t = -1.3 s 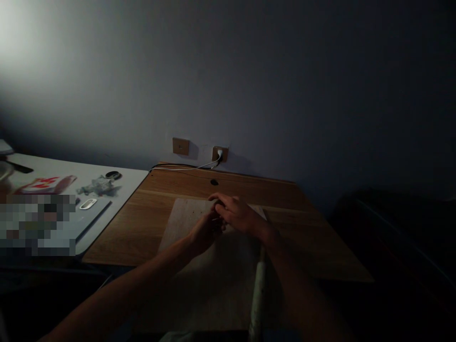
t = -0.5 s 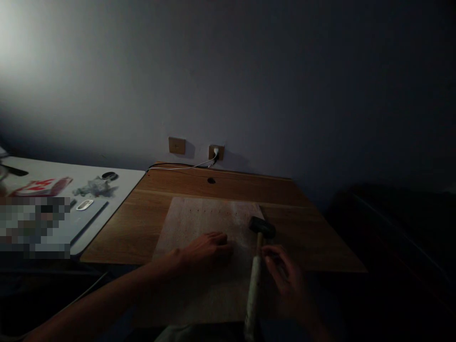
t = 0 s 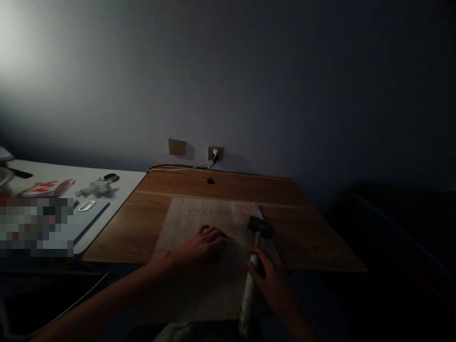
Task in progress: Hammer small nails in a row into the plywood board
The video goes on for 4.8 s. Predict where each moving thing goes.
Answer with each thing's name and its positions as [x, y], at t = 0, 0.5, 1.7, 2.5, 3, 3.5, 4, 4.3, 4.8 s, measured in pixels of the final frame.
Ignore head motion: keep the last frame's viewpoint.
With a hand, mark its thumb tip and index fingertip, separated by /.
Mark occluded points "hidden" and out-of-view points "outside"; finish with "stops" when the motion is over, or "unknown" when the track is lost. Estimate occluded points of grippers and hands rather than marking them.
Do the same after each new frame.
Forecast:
black-headed mallet with pale handle: [254, 264] [245, 261] [245, 261] [245, 261] [245, 261] [251, 265] [274, 271] [278, 268] [277, 268]
left hand: [217, 255]/[225, 249] [168, 286]/[181, 277] [107, 255]/[111, 243] [173, 261]/[185, 252] [194, 256]/[203, 256] [229, 218]/[237, 216] [243, 215]/[249, 215] [245, 215]/[252, 217] [248, 217]/[253, 214]
right hand: [249, 259]/[246, 250] [260, 255]/[262, 243] [214, 247]/[211, 237] [278, 254]/[274, 250] [260, 259]/[255, 246] [247, 255]/[246, 257] [269, 256]/[272, 241] [271, 253]/[266, 246] [269, 253]/[267, 247]

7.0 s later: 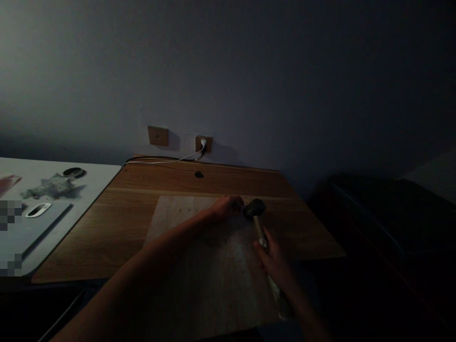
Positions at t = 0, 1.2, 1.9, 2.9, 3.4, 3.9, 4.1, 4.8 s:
black-headed mallet with pale handle: [266, 250] [265, 247] [263, 247] [267, 254] [266, 252] [267, 252] [266, 252] [251, 246]
left hand: [236, 213]/[243, 207] [239, 214]/[244, 203] [238, 214]/[244, 205] [228, 232]/[233, 231] [224, 213]/[233, 210] [224, 207]/[230, 206] [224, 208]/[231, 207] [225, 209]/[233, 203]
right hand: [254, 238]/[257, 223] [254, 233]/[255, 220] [252, 234]/[256, 220] [258, 240]/[259, 228] [258, 239]/[258, 227] [256, 238]/[258, 227] [256, 238]/[259, 227] [246, 235]/[245, 217]

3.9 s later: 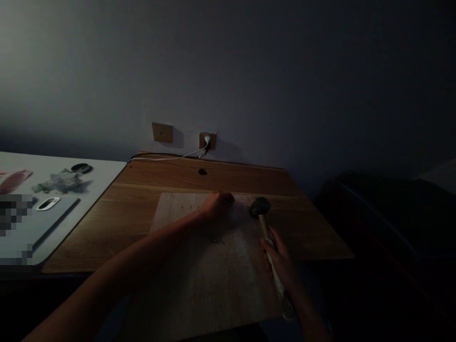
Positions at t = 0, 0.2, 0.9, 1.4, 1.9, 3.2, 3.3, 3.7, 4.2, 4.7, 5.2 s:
black-headed mallet with pale handle: [270, 251] [270, 250] [254, 244] [249, 245] [249, 245] [263, 264] [263, 263] [263, 263] [253, 248] [242, 242] [259, 261]
left hand: [227, 204]/[233, 203] [227, 205]/[234, 204] [228, 207]/[237, 200] [229, 207]/[237, 196] [229, 207]/[236, 198] [215, 210]/[219, 211] [217, 206]/[220, 208] [220, 206]/[225, 209] [218, 208]/[226, 199] [219, 208]/[226, 198] [217, 238]/[219, 231]
right hand: [260, 236]/[262, 225] [259, 236]/[263, 225] [250, 232]/[249, 215] [244, 236]/[244, 215] [244, 236]/[244, 217] [257, 253]/[258, 235] [258, 253]/[258, 234] [257, 253]/[257, 233] [245, 237]/[246, 218] [232, 232]/[233, 213] [250, 255]/[250, 234]

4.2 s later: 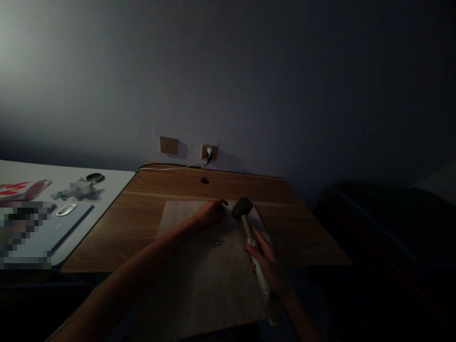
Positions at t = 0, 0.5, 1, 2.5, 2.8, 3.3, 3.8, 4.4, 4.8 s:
black-headed mallet with pale handle: [254, 252] [243, 246] [259, 265] [255, 263] [240, 247] [237, 246] [251, 263] stops
left hand: [220, 215]/[227, 206] [221, 215]/[228, 205] [219, 243]/[221, 236] [212, 214]/[218, 212] [213, 214]/[219, 205] [214, 214]/[218, 203] [211, 233]/[210, 236] [201, 214]/[205, 217] [203, 213]/[206, 216]
right hand: [246, 241]/[246, 223] [234, 236]/[235, 219] [251, 258]/[250, 240] [246, 255]/[243, 249] [230, 238]/[230, 238] [226, 238]/[226, 236] [240, 258]/[241, 244] stops

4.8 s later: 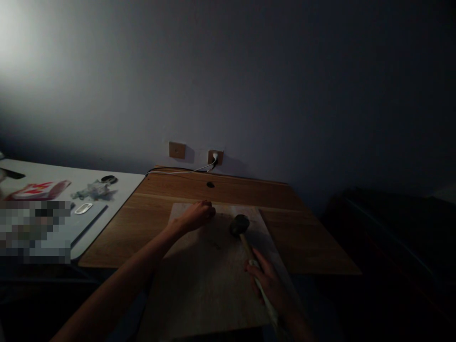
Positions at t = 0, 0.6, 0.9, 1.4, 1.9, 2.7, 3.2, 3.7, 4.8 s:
black-headed mallet with pale handle: [254, 267] [254, 267] [253, 265] [234, 246] [240, 254] [244, 265] [244, 265] [243, 264] [230, 246]
left hand: [209, 216]/[212, 219] [209, 216]/[215, 217] [210, 218]/[216, 211] [212, 217]/[215, 210] [208, 219]/[214, 208] [200, 215]/[207, 214] [201, 216]/[206, 215] [202, 217]/[207, 217] [203, 218]/[210, 207]
right hand: [247, 263]/[245, 250] [246, 263]/[246, 249] [242, 259]/[240, 247] [224, 240]/[223, 237] [228, 247]/[227, 240] [236, 264]/[240, 250] [235, 263]/[239, 249] [234, 263]/[239, 248] [218, 239]/[217, 230]

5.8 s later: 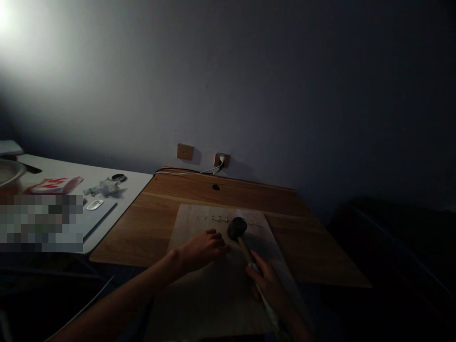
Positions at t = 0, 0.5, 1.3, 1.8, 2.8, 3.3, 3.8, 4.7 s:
black-headed mallet with pale handle: [254, 269] [253, 268] [253, 268] [242, 262] [228, 247] [253, 264] [253, 265] [228, 249]
left hand: [222, 251]/[227, 252] [211, 227]/[215, 228] [200, 217]/[205, 218] [201, 217]/[208, 214] [201, 219]/[208, 208] [222, 254]/[224, 258] [200, 218]/[205, 219] [195, 219]/[201, 211]
right hand: [244, 264]/[246, 251] [245, 264]/[247, 251] [244, 264]/[246, 251] [232, 254]/[232, 242] [219, 242]/[218, 229] [242, 258]/[243, 245] [244, 260]/[244, 247] [218, 244]/[215, 233]

